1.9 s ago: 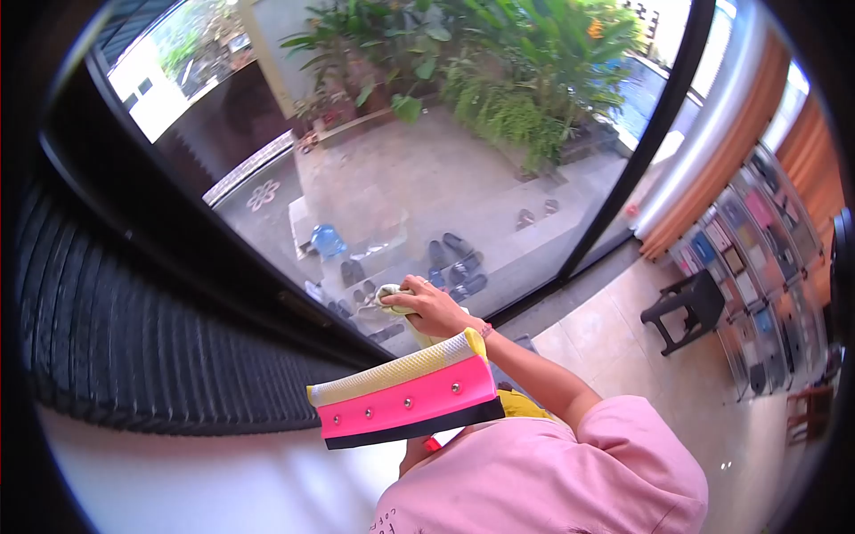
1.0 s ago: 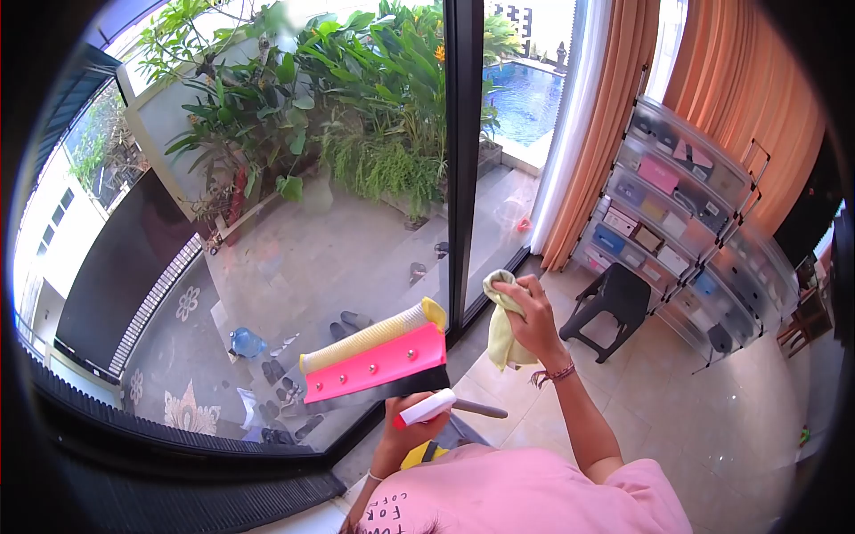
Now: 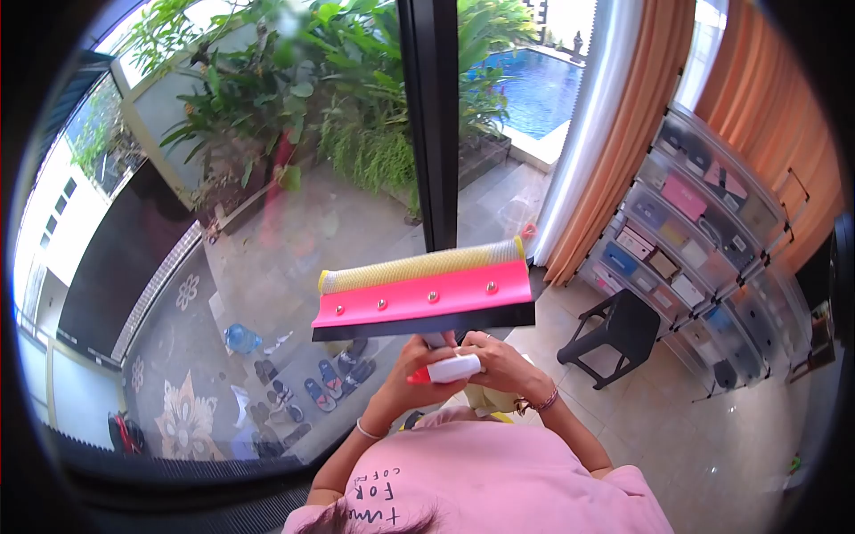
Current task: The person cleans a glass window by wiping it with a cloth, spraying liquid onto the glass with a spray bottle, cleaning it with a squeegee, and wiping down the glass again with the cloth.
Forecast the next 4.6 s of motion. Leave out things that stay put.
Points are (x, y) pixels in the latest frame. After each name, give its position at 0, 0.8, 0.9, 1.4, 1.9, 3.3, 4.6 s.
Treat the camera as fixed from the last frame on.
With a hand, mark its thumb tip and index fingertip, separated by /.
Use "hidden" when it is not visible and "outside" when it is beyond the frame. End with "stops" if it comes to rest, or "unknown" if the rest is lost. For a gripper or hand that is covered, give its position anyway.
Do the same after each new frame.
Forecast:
pink and yellow squeegee: (422, 295) (419, 304) (412, 304) (460, 297) (489, 308) hidden hidden
light green cloth: (489, 396) (517, 212) (494, 136) (462, 99) (458, 108) (447, 90) (445, 220)
clear spray bottle with white and red trigger: (446, 372) (467, 341) (467, 335) (490, 332) (507, 344) hidden hidden
left hand: (464, 380)/(458, 366) (484, 344)/(474, 345) (482, 338)/(475, 337) (496, 331)/(490, 310) (511, 342)/(507, 318) unknown
right hand: (462, 379)/(454, 357) (501, 203)/(479, 176) (494, 127)/(467, 98) (449, 70)/(421, 51) (460, 100)/(426, 83) (458, 88)/(436, 45) (448, 223)/(442, 218)

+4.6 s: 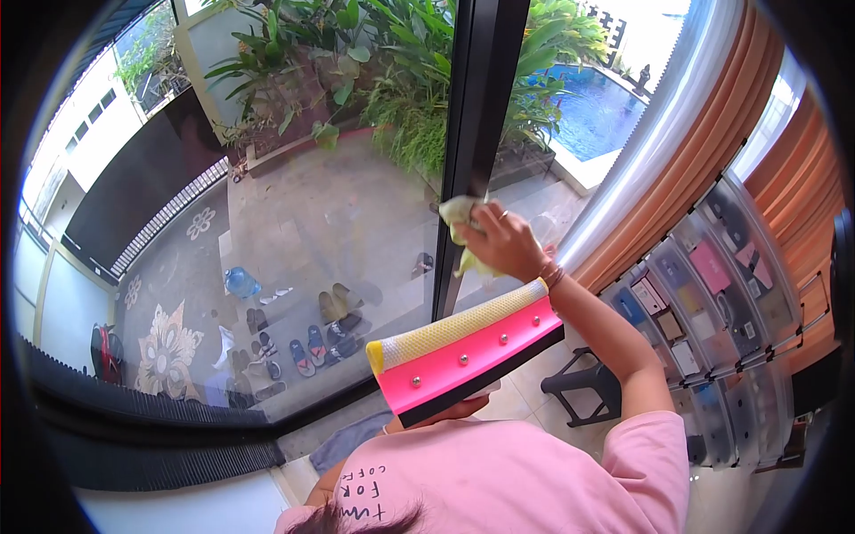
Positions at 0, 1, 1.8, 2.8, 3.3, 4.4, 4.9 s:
light green cloth: (465, 230) (471, 195) (497, 125) (514, 104) (543, 183) (473, 95) (486, 93)
right hand: (468, 234)/(463, 227) (467, 194)/(468, 191) (492, 113)/(497, 69) (524, 94)/(524, 52) (582, 108)/(542, 102) (458, 49)/(510, 39) (504, 54)/(514, 33)

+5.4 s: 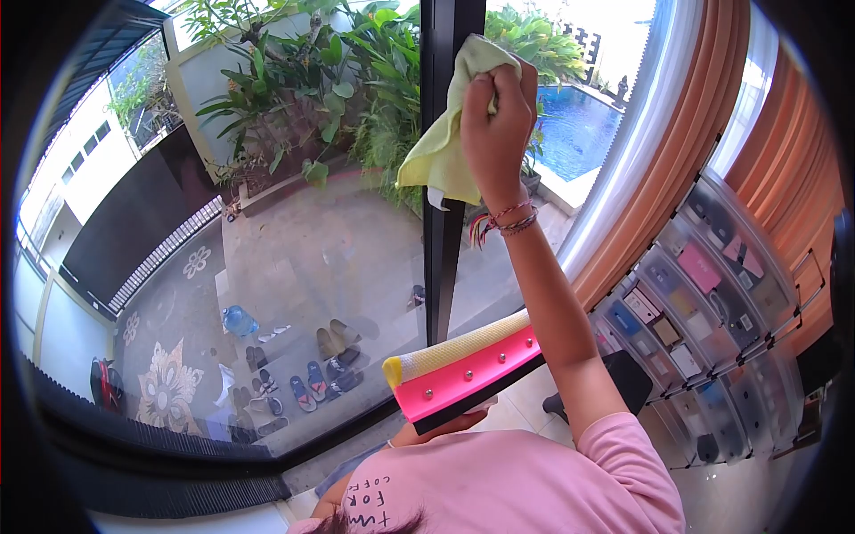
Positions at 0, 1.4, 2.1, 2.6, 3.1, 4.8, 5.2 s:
pink and yellow squeegee: (472, 370) hidden (473, 372) (475, 372) hidden (418, 352) (350, 337)
light green cloth: (454, 131) (450, 109) (451, 105) (455, 114) (466, 102) (507, 263) (518, 291)
clear spray bottle with white and red trigger: (484, 405) hidden (482, 407) (483, 407) hidden (442, 398) (399, 397)
right hand: (476, 71)/(484, 69) (477, 70)/(474, 57) (446, 85)/(475, 53) (440, 89)/(480, 61) (442, 77)/(459, 59) (532, 204)/(515, 190) (556, 270)/(563, 242)

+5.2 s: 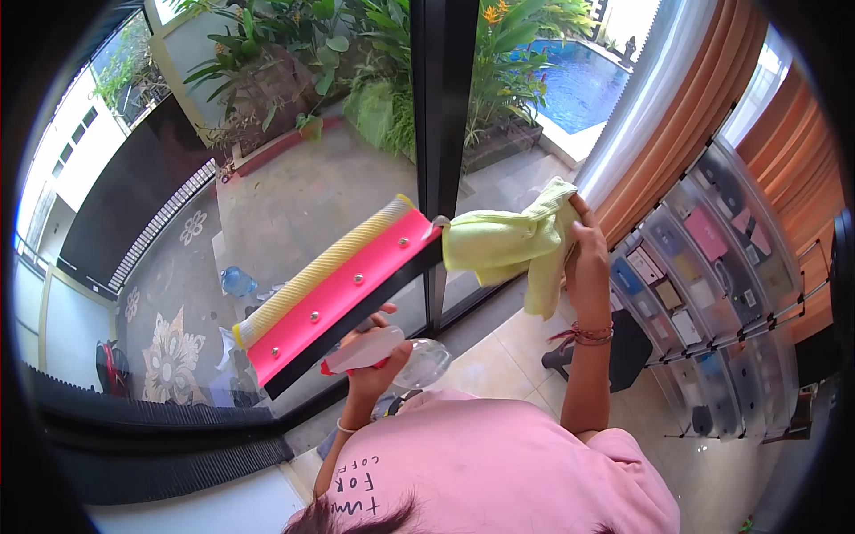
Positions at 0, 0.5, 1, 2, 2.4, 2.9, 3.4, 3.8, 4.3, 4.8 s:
pink and yellow squeegee: (339, 294) (301, 298) (310, 293) (373, 277) (364, 299) (401, 306) (374, 305) (375, 301) (376, 309) (378, 321)
light green cloth: (521, 243) (526, 275) (466, 277) (442, 343) (586, 138) (463, 105) (455, 134) (461, 14) outside (456, 9)
clear spray bottle with white and red trigger: (393, 356) (367, 355) (370, 352) (392, 366) (398, 354) (415, 367) (406, 363) stops
left hand: (410, 346)/(395, 345) (376, 337)/(354, 327) (383, 334)/(360, 317) (403, 365)/(388, 358) (418, 348)/(409, 341) (439, 363)/(430, 352) (431, 361)/(414, 344) (428, 361)/(417, 347) (426, 363)/(414, 355) (420, 362)/(411, 352)
right hand: (562, 222)/(570, 193) (540, 242)/(542, 216) (486, 258)/(499, 250) (430, 314)/(427, 291) (576, 118)/(612, 110) (454, 124)/(433, 94) (451, 131)/(430, 107) (438, 46)/(419, 4) (438, 10)/outside (439, 38)/outside

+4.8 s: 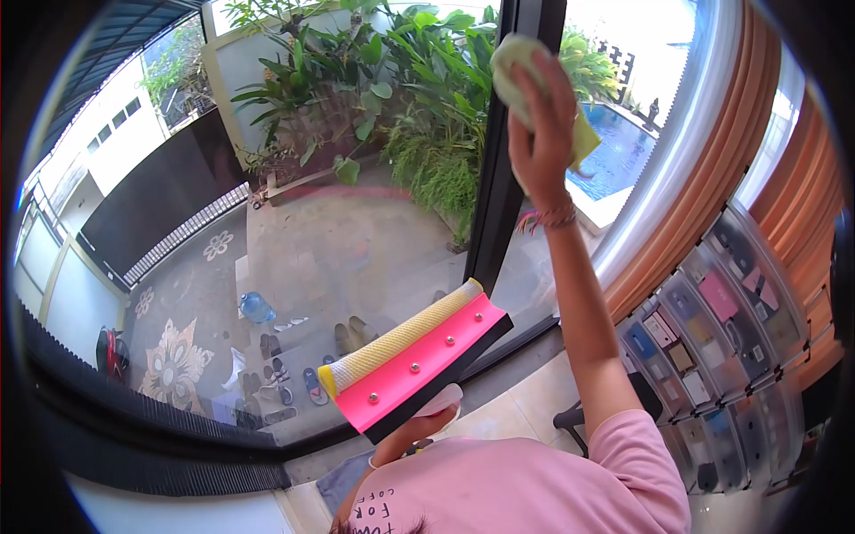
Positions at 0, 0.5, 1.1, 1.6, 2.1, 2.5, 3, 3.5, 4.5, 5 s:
pink and yellow squeegee: (418, 362) (430, 363) (441, 366) (442, 364) (443, 365) (413, 368) (388, 375) (373, 388) (379, 383) (387, 382)
light green cloth: (532, 93) (547, 82) (539, 74) (532, 128) (543, 156) (520, 170) (505, 243) (486, 304) (517, 177) (485, 310)
clear spray bottle with white and red trigger: (442, 403) (454, 402) (464, 404) (465, 404) (462, 406) (439, 414) (422, 420) (411, 428) (413, 426) (419, 424)
left hand: (453, 403)/(447, 393) (466, 409)/(451, 384) (470, 414)/(461, 389) (476, 407)/(466, 392) (478, 410)/(467, 398) (454, 412)/(448, 407) (438, 413)/(430, 407) (426, 428)/(418, 414) (428, 421)/(419, 410) (433, 426)/(424, 412)
right hand: (514, 116)/(512, 80) (531, 88)/(545, 52) (521, 93)/(509, 51) (523, 145)/(524, 112) (550, 140)/(563, 109) (503, 187)/(494, 168) (484, 264)/(473, 247) (473, 307)/(464, 298) (493, 175)/(491, 159) (462, 322)/(461, 317)

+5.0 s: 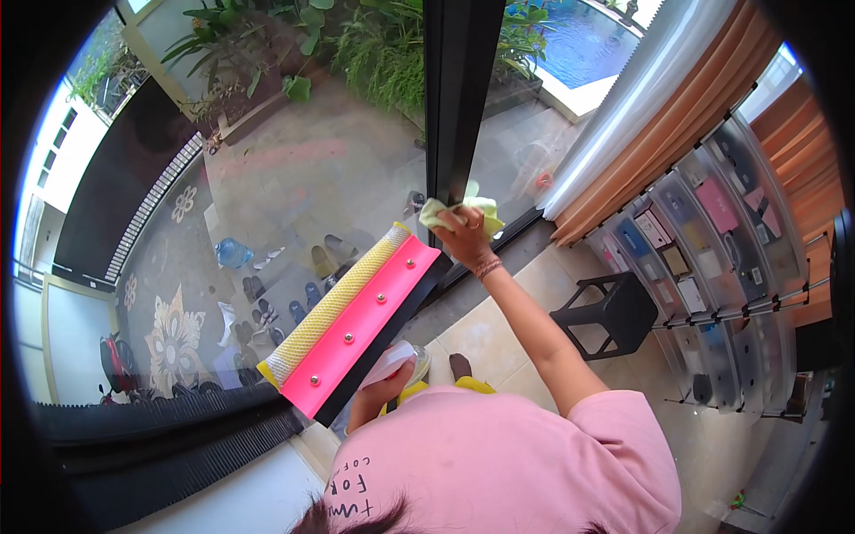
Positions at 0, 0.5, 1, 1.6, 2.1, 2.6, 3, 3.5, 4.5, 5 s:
pink and yellow squeegee: (357, 322) (373, 323) (385, 308) (397, 302) (511, 272) (568, 244) (554, 229) (590, 207) (551, 211) (537, 223)
light green cloth: (458, 216) (474, 49) outside (523, 62) (588, 288) (610, 256) (604, 229) (626, 204) (598, 231) (584, 236)
clear spray bottle with white and red trigger: (399, 363) (411, 360) (415, 349) (477, 341) (542, 330) (603, 298) (596, 270) (614, 244) (685, 123) (701, 50)
left hand: (415, 363)/(403, 349) (421, 361)/(409, 350) (425, 346)/(414, 342) (444, 354)/(429, 339) (550, 326)/(540, 329) (617, 282)/(610, 270) (613, 259)/(600, 251) (643, 264)/(624, 218) (601, 259)/(592, 227) (589, 265)/(579, 232)
right hand: (435, 233)/(432, 227) (442, 72)/(436, 63) outside (524, 52)/(555, 15) (596, 239)/(598, 224) (608, 267)/(606, 236) (597, 303)/(604, 253) (603, 278)/(618, 245) (688, 94)/(694, 85) (708, 25)/(707, 10)

